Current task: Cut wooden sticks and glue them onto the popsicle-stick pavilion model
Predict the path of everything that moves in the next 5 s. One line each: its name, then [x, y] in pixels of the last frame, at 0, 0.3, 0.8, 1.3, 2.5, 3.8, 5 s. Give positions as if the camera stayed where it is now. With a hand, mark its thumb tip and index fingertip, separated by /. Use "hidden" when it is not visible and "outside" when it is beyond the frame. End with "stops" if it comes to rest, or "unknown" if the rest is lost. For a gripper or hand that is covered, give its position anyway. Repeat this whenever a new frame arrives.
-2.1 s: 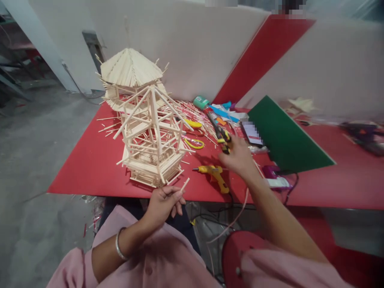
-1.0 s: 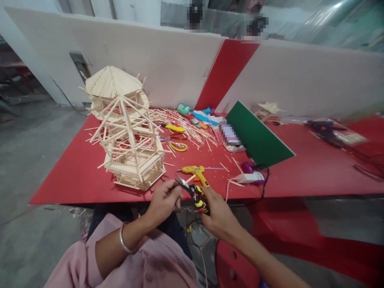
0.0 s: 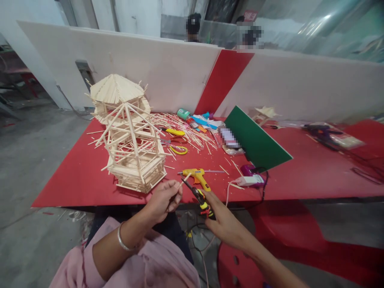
yellow and black snips: [202, 202] [202, 204] [202, 202] [199, 192] hidden [205, 225] [119, 204]
stick pavilion model with open roof frame: [133, 150] [133, 150] [133, 150] [133, 147] [126, 151] stops
thin wooden stick: [185, 180] [185, 182] [183, 195] hidden hidden [165, 201] [90, 165]
left hand: [184, 183]/[180, 193] [189, 189]/[181, 201] [184, 192]/[182, 199] [169, 178]/[172, 183] [182, 187]/[186, 189] [152, 203]/[159, 207] [83, 166]/[92, 165]
right hand: [209, 217]/[195, 191] [209, 221]/[194, 200] [216, 209]/[207, 190] [212, 198]/[206, 180] unknown

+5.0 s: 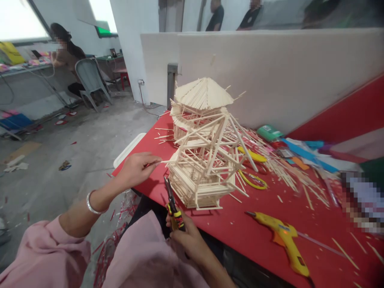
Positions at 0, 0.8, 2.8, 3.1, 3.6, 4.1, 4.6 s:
yellow and black snips: [174, 211] [171, 213] hidden [149, 219] [154, 229] [152, 233] [141, 218]
thin wooden stick: [162, 162] [162, 162] [151, 181] [151, 192] [151, 205] [150, 199] [146, 171]
left hand: [158, 162]/[163, 163] [158, 162]/[162, 163] [142, 183]/[141, 193] [139, 195]/[136, 207] [143, 213]/[143, 216] [142, 204]/[142, 211] [146, 170]/[148, 173]

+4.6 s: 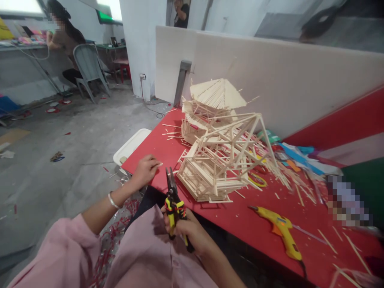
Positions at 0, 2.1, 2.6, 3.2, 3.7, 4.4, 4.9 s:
yellow and black snips: [175, 206] [269, 181] stops
yellow hot glue gun: [281, 225] [281, 225] [279, 224] [276, 222] [283, 209] [321, 244] [246, 193]
thin wooden stick: [160, 165] hidden hidden [190, 151] [182, 152] [189, 165] [196, 169]
left hand: [160, 164]/[161, 167] [186, 154]/[185, 159] [185, 154]/[188, 158] [190, 155]/[186, 156] [190, 155]/[179, 155] [194, 170]/[186, 170] [193, 175]/[194, 174]

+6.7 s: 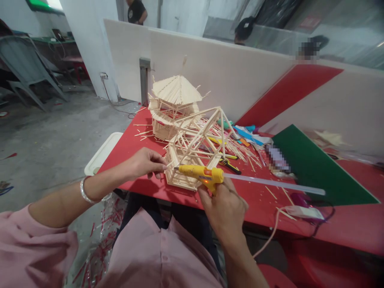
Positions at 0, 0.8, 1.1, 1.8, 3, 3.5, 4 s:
yellow hot glue gun: [205, 175] [217, 176] [212, 174] [206, 173] [206, 174] [218, 178] [246, 194]
thin wooden stick: [169, 165] [176, 166] [177, 166] [173, 169] [174, 168] [171, 170] [149, 168]
left hand: [169, 170]/[167, 170] [174, 170]/[173, 170] [175, 170]/[176, 170] [175, 175]/[169, 177] [174, 170]/[169, 178] [171, 176]/[165, 177] [149, 167]/[148, 174]
right hand: [206, 183]/[210, 190] [211, 181]/[217, 193] [209, 180]/[213, 186] [207, 179]/[209, 180] [206, 180]/[210, 181] [215, 185]/[216, 189] [249, 195]/[250, 206]

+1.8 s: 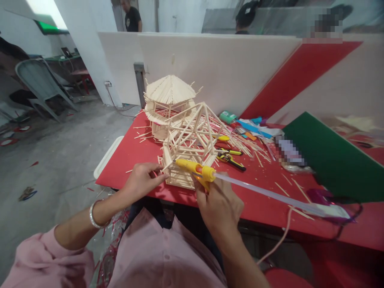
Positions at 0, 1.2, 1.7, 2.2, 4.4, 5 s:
yellow hot glue gun: [199, 171] [200, 172] [208, 175] [249, 191] [247, 185] [280, 195]
thin wooden stick: [166, 169] [167, 168] [164, 170] [145, 169] [145, 142] [157, 150]
left hand: [167, 174]/[163, 177] [166, 169]/[162, 178] [164, 176]/[160, 177] [145, 168]/[144, 175] [148, 143]/[146, 144] [157, 154]/[156, 158]
right hand: [199, 177]/[203, 178] [198, 178]/[205, 179] [203, 182]/[209, 187] [251, 193]/[254, 204] [246, 189]/[251, 194] [247, 189]/[251, 198]

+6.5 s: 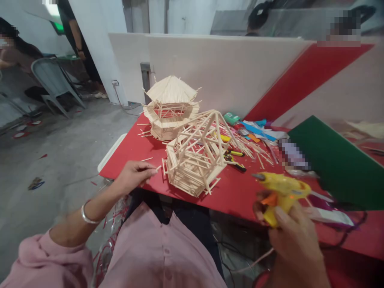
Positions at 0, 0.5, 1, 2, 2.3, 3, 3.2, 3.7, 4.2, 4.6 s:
yellow hot glue gun: [283, 189] [221, 182] [209, 174] [204, 171] [204, 171] [218, 176] [256, 185] [251, 193] stops
thin wooden stick: [158, 168] [168, 169] [172, 168] stops
left hand: [158, 171]/[155, 176] [172, 172]/[163, 176] [174, 173]/[167, 176] [169, 171]/[169, 173] [168, 171]/[169, 174] [169, 172]/[168, 169] [169, 172]/[167, 170] [173, 174]/[170, 171] [170, 178]/[172, 166] [168, 173]/[169, 173]
right hand: [265, 197]/[263, 197] [209, 189]/[226, 191] [207, 184]/[217, 182] [208, 182]/[210, 182] [208, 182]/[210, 180] [212, 187]/[221, 189] [245, 192]/[249, 205] [252, 198]/[251, 205] [226, 205]/[228, 197] [174, 189]/[172, 169]

